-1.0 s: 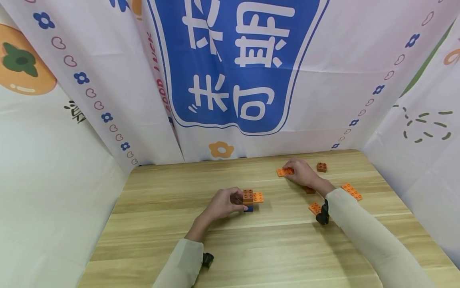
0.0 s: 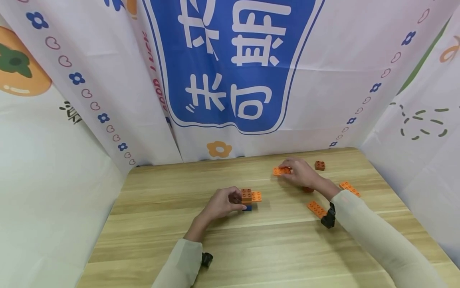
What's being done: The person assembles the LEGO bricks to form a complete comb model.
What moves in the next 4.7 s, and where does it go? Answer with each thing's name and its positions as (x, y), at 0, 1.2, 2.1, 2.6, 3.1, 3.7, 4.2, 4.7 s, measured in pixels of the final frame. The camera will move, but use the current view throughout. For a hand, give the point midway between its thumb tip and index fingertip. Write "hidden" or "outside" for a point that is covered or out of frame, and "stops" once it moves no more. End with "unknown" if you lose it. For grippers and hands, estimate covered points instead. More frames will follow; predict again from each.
orange 2x4 LEGO plate: (282, 170) (267, 178) (256, 186) (252, 190) stops
right hand: (272, 172) (258, 180) (247, 189) (244, 192) stops

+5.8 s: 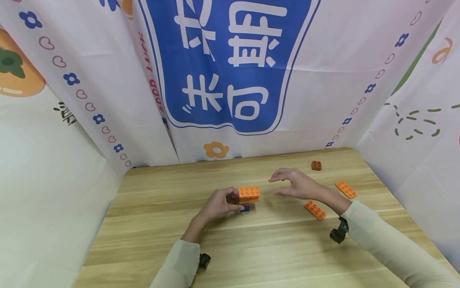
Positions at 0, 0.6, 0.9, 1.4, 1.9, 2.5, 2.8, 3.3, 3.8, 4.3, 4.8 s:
brown 2x2 LEGO brick: (305, 186) (305, 186) (305, 186) (305, 186) (304, 187) (305, 187) (304, 186) (303, 186) (297, 184) (291, 185) (283, 185)
right hand: (265, 188) (278, 187) (284, 187) (292, 187) (297, 186) (299, 187) (299, 187) (297, 186) (290, 185) (283, 185) (274, 186)

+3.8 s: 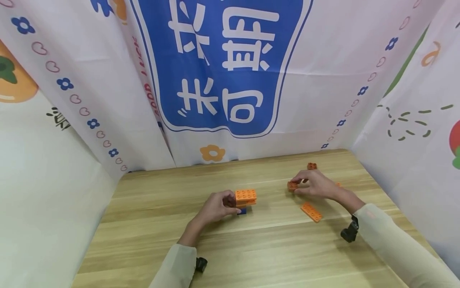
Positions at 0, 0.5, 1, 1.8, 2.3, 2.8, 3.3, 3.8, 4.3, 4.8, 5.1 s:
brown 2x2 LEGO brick: (293, 186) (285, 187) (277, 187) (262, 189) (255, 188) (249, 190) (245, 192) stops
right hand: (286, 187) (279, 187) (270, 188) (256, 190) (249, 190) (242, 191) (237, 193) stops

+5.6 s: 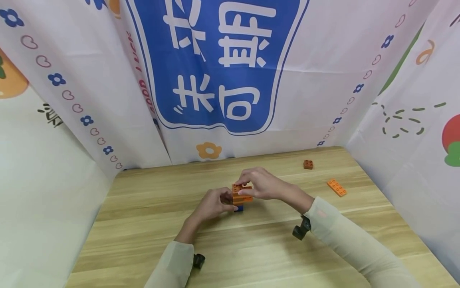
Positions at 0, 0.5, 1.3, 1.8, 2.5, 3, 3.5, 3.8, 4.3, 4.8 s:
right hand: (230, 190) (231, 190) (231, 190) (245, 186) (270, 189) (286, 196) (294, 202) (295, 204) stops

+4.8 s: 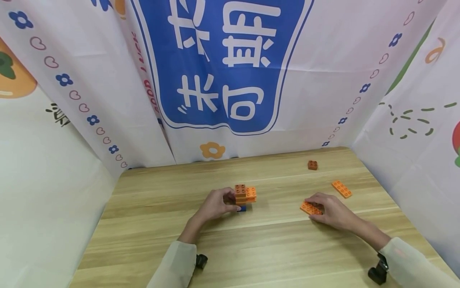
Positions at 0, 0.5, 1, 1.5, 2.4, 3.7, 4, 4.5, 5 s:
orange 2x4 LEGO plate: (311, 209) (307, 208) (301, 206) (289, 197) (269, 191) (248, 187) stops
right hand: (300, 208) (297, 208) (290, 205) (279, 198) (259, 193) (238, 190) (237, 189) stops

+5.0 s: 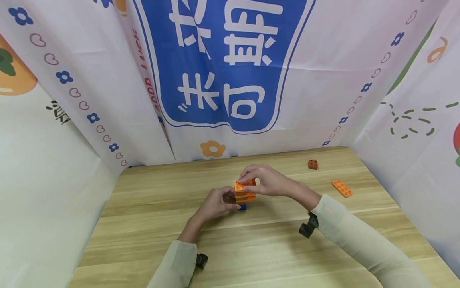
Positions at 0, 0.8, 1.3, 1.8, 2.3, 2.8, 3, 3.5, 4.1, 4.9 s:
right hand: (234, 187) (235, 188) (235, 187) (235, 187) (235, 187) (237, 188) (241, 187) (259, 185) (280, 179) (298, 169)

